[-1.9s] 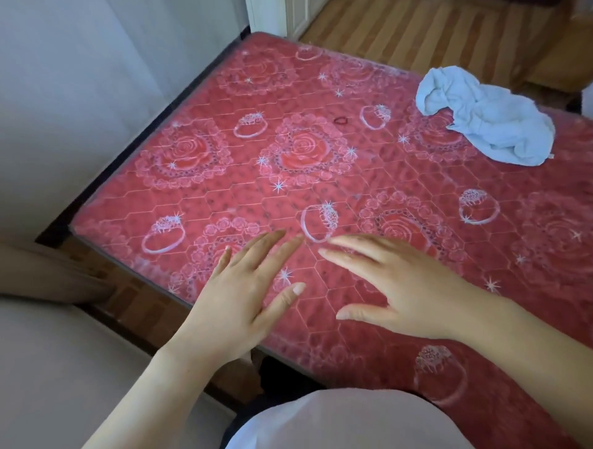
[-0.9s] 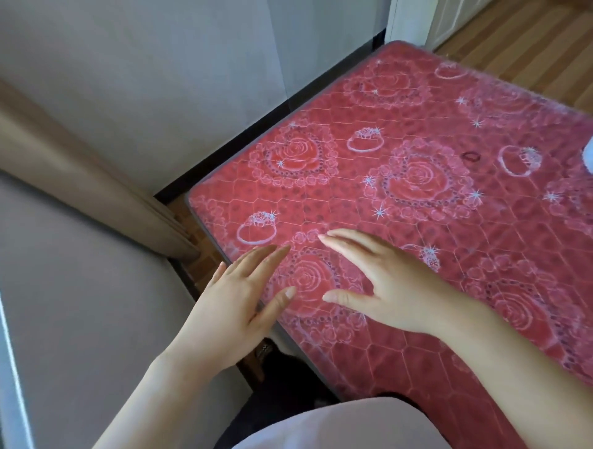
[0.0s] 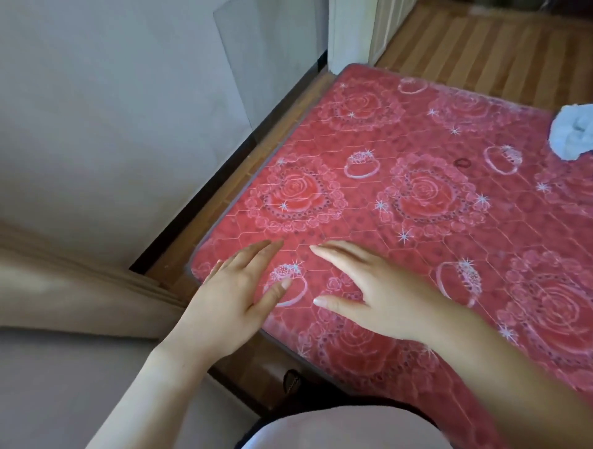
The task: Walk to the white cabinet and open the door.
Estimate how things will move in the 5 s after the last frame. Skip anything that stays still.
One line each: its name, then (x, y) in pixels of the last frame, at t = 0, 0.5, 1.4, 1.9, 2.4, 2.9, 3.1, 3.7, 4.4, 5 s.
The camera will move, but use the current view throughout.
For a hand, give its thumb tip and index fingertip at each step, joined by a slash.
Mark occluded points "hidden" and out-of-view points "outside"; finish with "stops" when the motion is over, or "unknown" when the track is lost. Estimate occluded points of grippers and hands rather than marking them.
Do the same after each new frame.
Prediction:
left hand: (291, 279)/(286, 236) (218, 238)/(216, 205) (111, 130)/(137, 118) (54, 94)/(80, 86) (36, 77)/(63, 72) (36, 38)/(65, 35) (51, 24)/(77, 21) outside outside outside
right hand: (314, 299)/(304, 239) (250, 237)/(245, 192) (133, 147)/(149, 116) (56, 107)/(87, 93) (45, 88)/(72, 75) (43, 47)/(71, 37) (55, 35)/(82, 25) outside outside outside

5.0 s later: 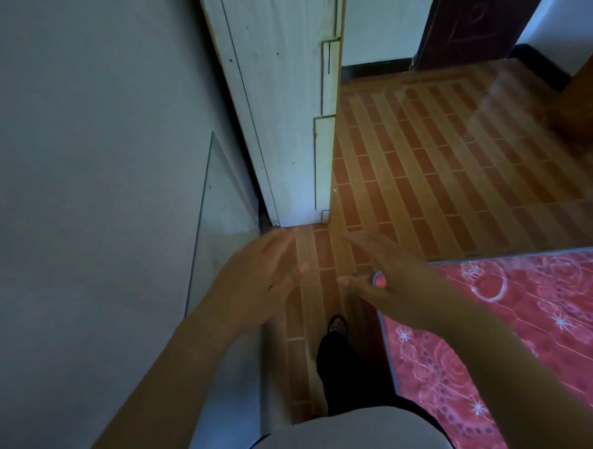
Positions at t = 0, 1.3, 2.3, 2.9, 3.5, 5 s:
left hand: (308, 263)/(300, 223) (390, 32)/(397, 27) outside outside outside outside
right hand: (337, 276)/(335, 227) (400, 28)/(412, 15) outside outside outside outside

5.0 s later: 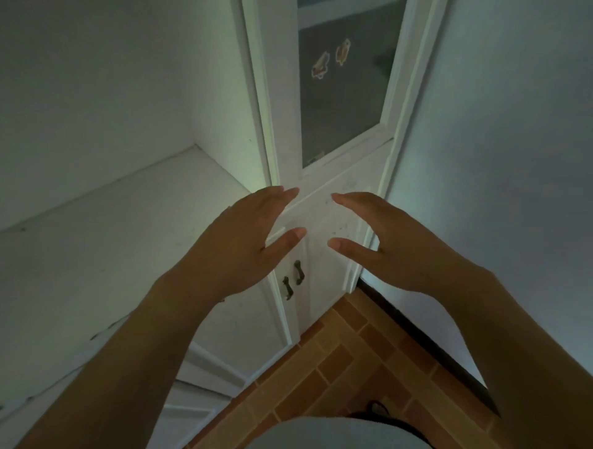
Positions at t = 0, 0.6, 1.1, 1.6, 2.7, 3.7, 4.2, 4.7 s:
white glass-paneled cabinet door: (343, 83) (343, 83) (343, 83) (343, 83) (343, 83) outside outside outside
left hand: (304, 227)/(295, 186) (335, 145)/(301, 115) (333, 63)/(293, 15) outside unknown
right hand: (331, 237)/(330, 189) (358, 153)/(333, 115) (358, 69)/(324, 18) outside unknown

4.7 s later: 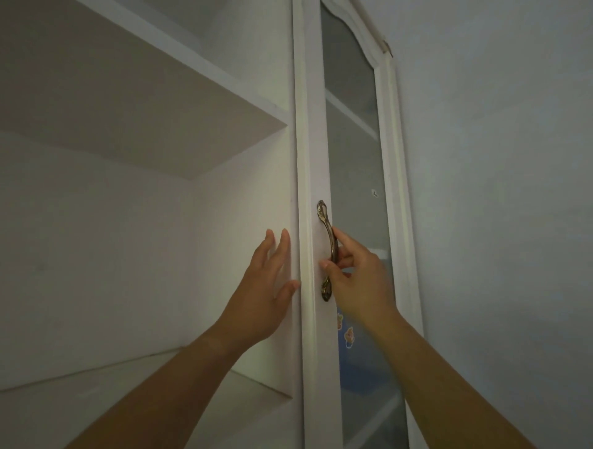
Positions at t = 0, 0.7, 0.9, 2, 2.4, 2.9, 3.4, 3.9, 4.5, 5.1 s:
white glass-paneled cabinet door: (357, 222) (356, 225) (355, 223) (361, 225) (371, 225) (374, 222) (406, 219) (419, 220) (468, 228) (508, 252)
left hand: (301, 276)/(286, 228) (301, 274)/(286, 228) (302, 275)/(285, 229) (301, 273)/(286, 228) (300, 275)/(284, 229) (309, 257)/(288, 217) (420, 190)/(391, 147) (469, 181)/(440, 131) (571, 180)/(526, 129) outside
right hand: (322, 257)/(331, 221) (323, 257)/(330, 222) (324, 256)/(332, 222) (334, 255)/(343, 221) (361, 254)/(368, 219) (371, 255)/(377, 223) (432, 255)/(433, 217) (465, 253)/(464, 217) (578, 275)/(583, 244) outside

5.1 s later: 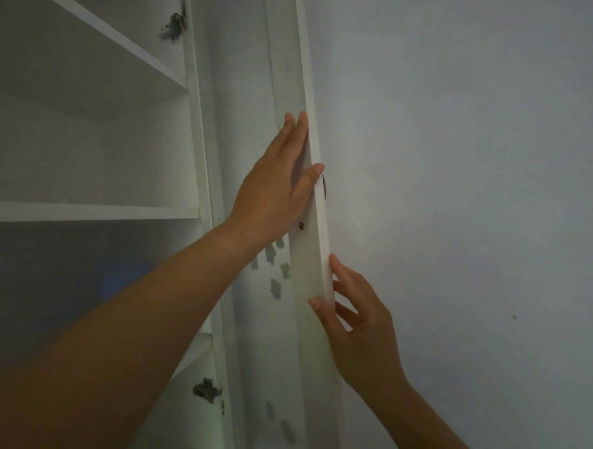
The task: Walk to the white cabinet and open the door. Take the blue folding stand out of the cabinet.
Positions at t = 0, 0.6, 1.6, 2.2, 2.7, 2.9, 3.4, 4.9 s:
white glass-paneled cabinet door: (264, 204) (284, 211) (284, 211) (285, 226) stops
blue folding stand: (122, 276) (122, 276) (122, 276) (122, 276) (122, 276) (122, 276) (122, 276) (144, 325)
left hand: (322, 161)/(301, 109) (371, 197)/(356, 158) (372, 229)/(358, 196) (350, 261)/(342, 228) (232, 348)/(215, 330) (184, 360)/(171, 343) (140, 326)/(128, 309) (107, 296)/(97, 285)
right hand: (313, 296)/(329, 253) (369, 299)/(375, 265) (371, 301)/(381, 270) (379, 282)/(381, 254) (276, 348)/(271, 320) (233, 362)/(230, 335) (179, 336)/(178, 311) (125, 284)/(121, 270)

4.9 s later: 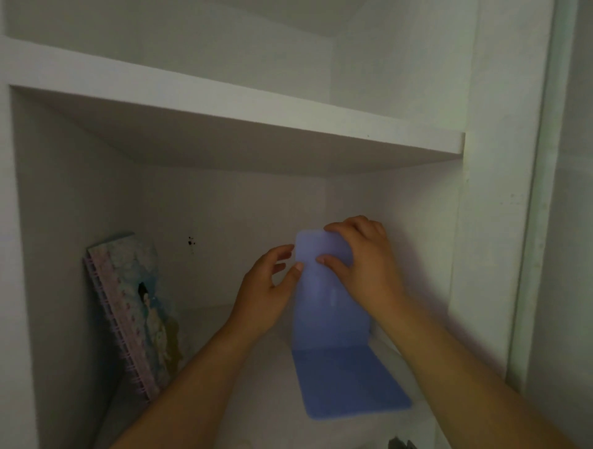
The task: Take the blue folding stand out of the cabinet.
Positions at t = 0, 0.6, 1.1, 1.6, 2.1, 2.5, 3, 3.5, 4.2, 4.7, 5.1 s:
blue folding stand: (334, 329) (343, 357) (349, 408) outside hidden hidden hidden hidden hidden hidden hidden
left hand: (300, 262)/(295, 244) (309, 279)/(307, 258) (315, 306)/(320, 292) outside unknown
right hand: (322, 253)/(324, 230) (330, 266)/(335, 232) (362, 290)/(364, 253) outside unknown

